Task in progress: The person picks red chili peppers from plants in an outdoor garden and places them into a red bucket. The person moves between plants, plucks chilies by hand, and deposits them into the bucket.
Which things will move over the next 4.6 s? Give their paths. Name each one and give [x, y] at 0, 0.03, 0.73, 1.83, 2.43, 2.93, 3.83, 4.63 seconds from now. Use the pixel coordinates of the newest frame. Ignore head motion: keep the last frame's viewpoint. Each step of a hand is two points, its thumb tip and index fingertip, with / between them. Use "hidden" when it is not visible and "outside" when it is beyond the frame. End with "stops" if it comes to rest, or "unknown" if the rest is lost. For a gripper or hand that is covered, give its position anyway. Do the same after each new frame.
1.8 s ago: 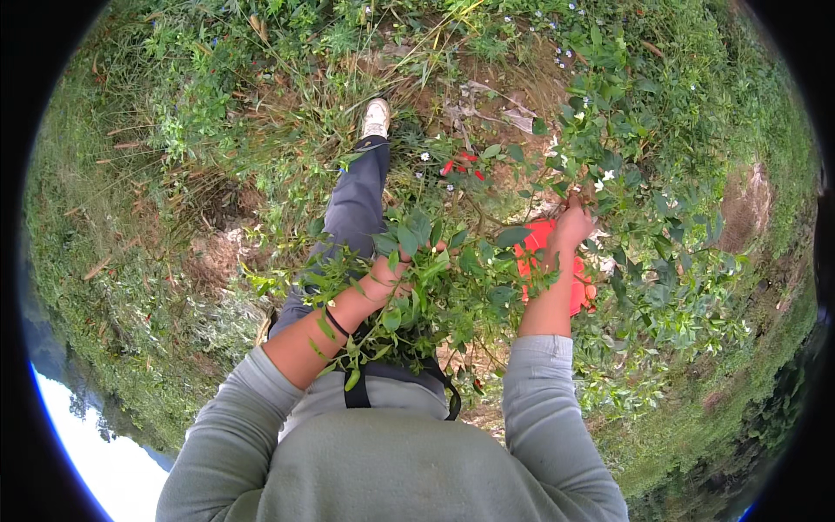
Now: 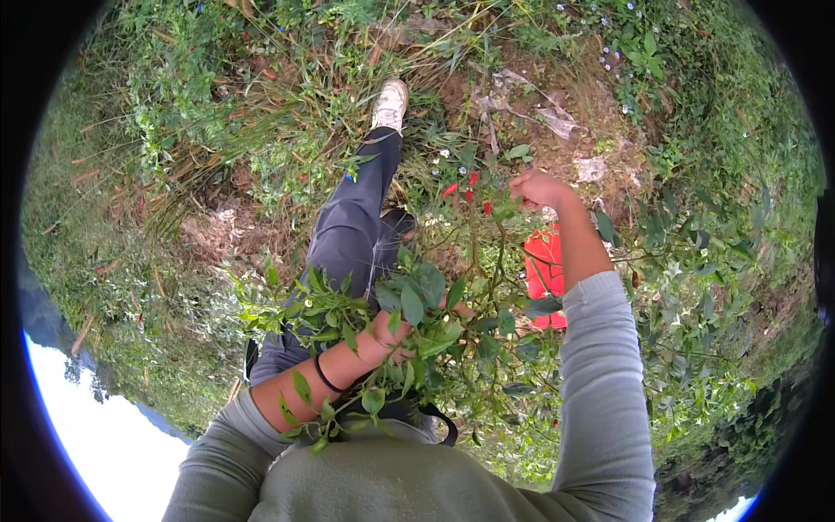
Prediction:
handful of red chilies: [468, 192] [468, 192] [493, 196] [502, 238] [489, 250] [492, 187] [491, 195] [480, 183]
left hand: [410, 313]/[458, 303] [413, 312]/[459, 303] [417, 327]/[459, 296] [428, 328]/[465, 295] [444, 325]/[475, 297] [454, 309]/[481, 304] [429, 334]/[463, 301] [435, 311]/[462, 309]
right hand: [515, 190]/[517, 192] [517, 184]/[518, 185] [499, 179]/[505, 175] [507, 226]/[512, 232] [494, 241]/[499, 251] [503, 195]/[503, 199] [493, 198]/[496, 206] [478, 189]/[493, 192]

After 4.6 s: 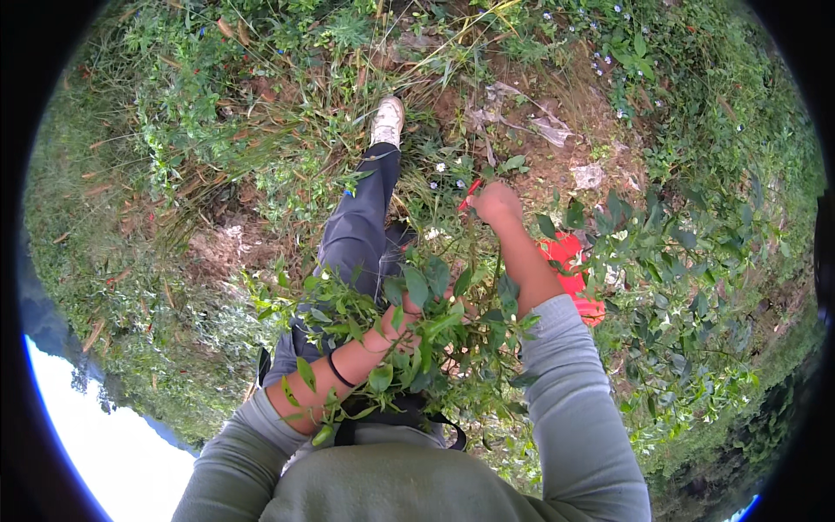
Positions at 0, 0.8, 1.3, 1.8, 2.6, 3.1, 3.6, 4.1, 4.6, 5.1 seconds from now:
red plastic bucket: [569, 274] [569, 274] [569, 274] [569, 274] [569, 274] [569, 274] [569, 274] [569, 274] [569, 274] [551, 282]
handful of red chilies: [472, 194] [482, 215] hidden hidden hidden [585, 454] [518, 481] [520, 408] hidden hidden
left hand: [427, 316]/[454, 315] [427, 305]/[453, 296] [416, 265]/[433, 273] [396, 245]/[414, 253] [411, 272]/[438, 275] [460, 415]/[471, 402] [450, 472]/[460, 465] [450, 456]/[457, 448] [484, 437]/[480, 430] [473, 427]/[466, 420]
right hand: [472, 201]/[487, 203] [464, 189]/[471, 204] [469, 128]/[478, 134] [461, 118]/[468, 124] [468, 150]/[473, 155] [572, 464]/[587, 446] [529, 484]/[536, 480] [532, 413]/[534, 411] [541, 321]/[532, 308] [527, 304]/[532, 282]

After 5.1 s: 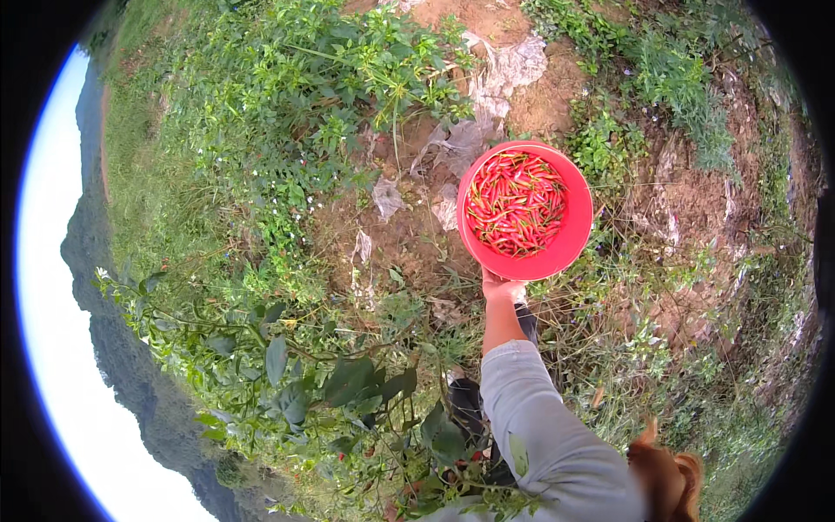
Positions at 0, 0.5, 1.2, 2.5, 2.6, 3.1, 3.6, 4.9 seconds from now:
red plastic bucket: [524, 211] [527, 208] [537, 200] [413, 377] [406, 384] [381, 427] [366, 474] [407, 470]
left hand: [414, 492]/[412, 487] [430, 500]/[428, 490] [404, 516]/[403, 510] outside outside outside/[396, 520] [352, 504]/[358, 499] [394, 483]/[398, 483]
right hand: [533, 268]/[510, 255] [542, 278]/[528, 275] [561, 204]/[545, 215] [423, 413]/[429, 405] [407, 419]/[412, 413] [357, 455]/[357, 451] [358, 491]/[355, 483] outside

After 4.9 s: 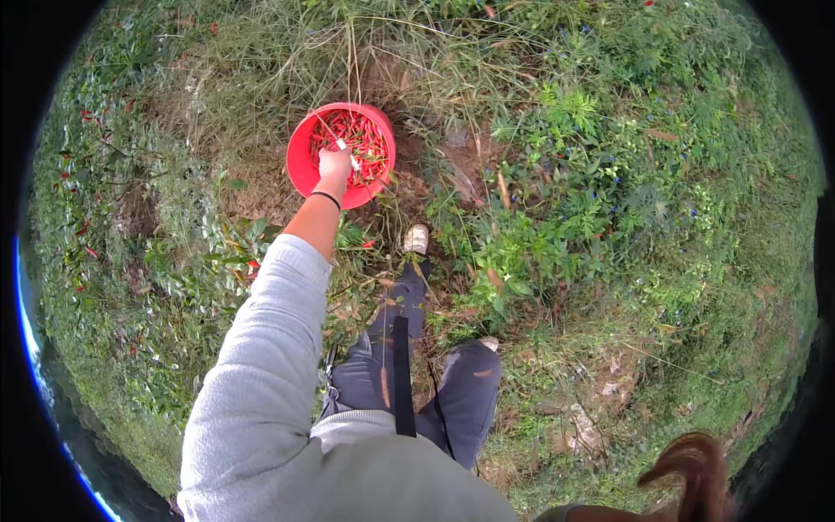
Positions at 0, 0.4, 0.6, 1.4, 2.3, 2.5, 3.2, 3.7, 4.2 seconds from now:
small bunch of red chilies: hidden [611, 251] [611, 251] [611, 251] [600, 271] [597, 275] [591, 278] [586, 281] [580, 249]
left hand: [343, 147]/[329, 146] [534, 162]/[540, 155] [610, 256]/[613, 255] [559, 241]/[560, 247] [550, 273]/[543, 266] [538, 285]/[533, 273] [548, 267]/[541, 267] [553, 274]/[545, 280] [550, 274]/[544, 272]
right hand: [638, 521]/[643, 514] [705, 424]/[712, 414] [629, 284]/[624, 278] [572, 253]/[569, 255] [561, 271]/[560, 272] [555, 279]/[554, 280] [571, 279]/[567, 275] [554, 286]/[549, 291] [562, 240]/[558, 244]

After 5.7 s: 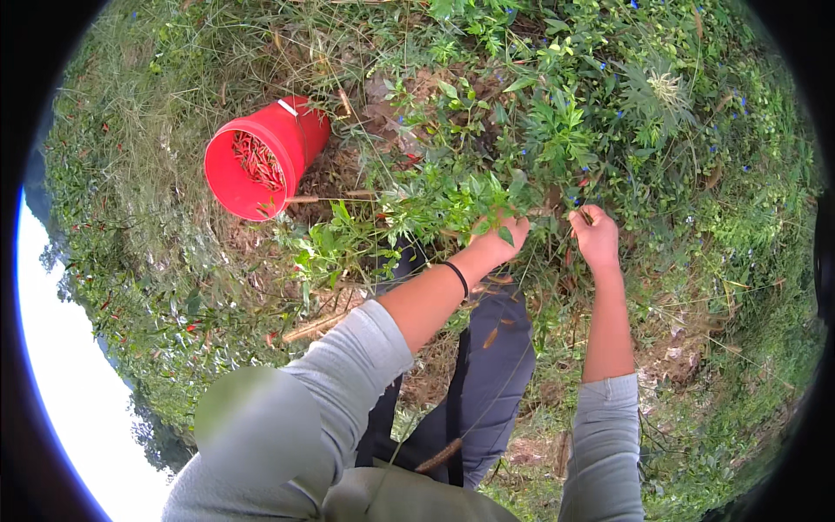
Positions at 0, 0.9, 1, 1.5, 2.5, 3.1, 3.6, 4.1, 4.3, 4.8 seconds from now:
small bunch of red chilies: [583, 217] hidden hidden hidden outside [314, 486] [262, 455] [327, 457] [292, 384] [309, 259]
left hand: [522, 226]/[512, 216] [455, 311]/[453, 280] [454, 314]/[453, 285] [375, 310]/[359, 270] [171, 475]/[184, 480] [240, 427]/[251, 434] [237, 417]/[264, 437] [256, 424]/[269, 392] [241, 433]/[241, 408] [269, 342]/[272, 328]
right hand: [572, 213]/[576, 221] [418, 165]/[426, 163] [421, 167]/[428, 165] [429, 212]/[446, 208] outside/[233, 507] [299, 482]/[307, 478] [250, 449]/[248, 433] [282, 418]/[288, 419] [250, 352]/[255, 354] [310, 250]/[315, 247]

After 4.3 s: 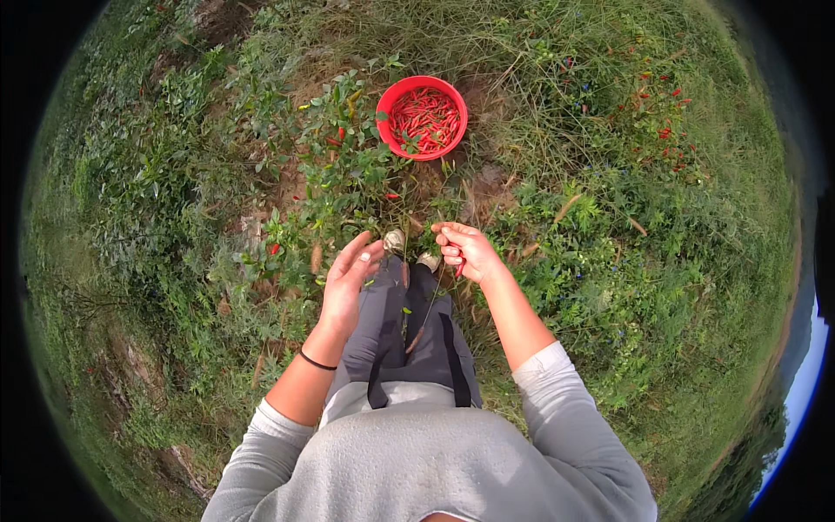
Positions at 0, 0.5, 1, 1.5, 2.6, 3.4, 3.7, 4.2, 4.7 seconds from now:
small bunch of red chilies: [459, 266] [392, 200] [415, 206] [385, 187] [361, 159] [367, 153] [374, 157] [369, 160] hidden
red chili pepper: [341, 133] [341, 133] [341, 133] hidden [285, 139] [297, 204] [315, 208] hidden hidden
left hand: [367, 255]/[370, 237] [406, 224]/[412, 220] [389, 226]/[391, 221] [340, 192]/[347, 185] [294, 138]/[299, 142] [300, 202]/[309, 219] [315, 204]/[318, 216] [317, 221]/[317, 228] [296, 235]/[293, 250]
right hand: [444, 226]/[435, 228] [405, 200]/[404, 201] [405, 210]/[406, 213] [371, 187]/[368, 185] [365, 163]/[363, 157] [359, 159]/[374, 155] [365, 165]/[380, 156] [362, 167]/[370, 161] [285, 236]/[295, 231]

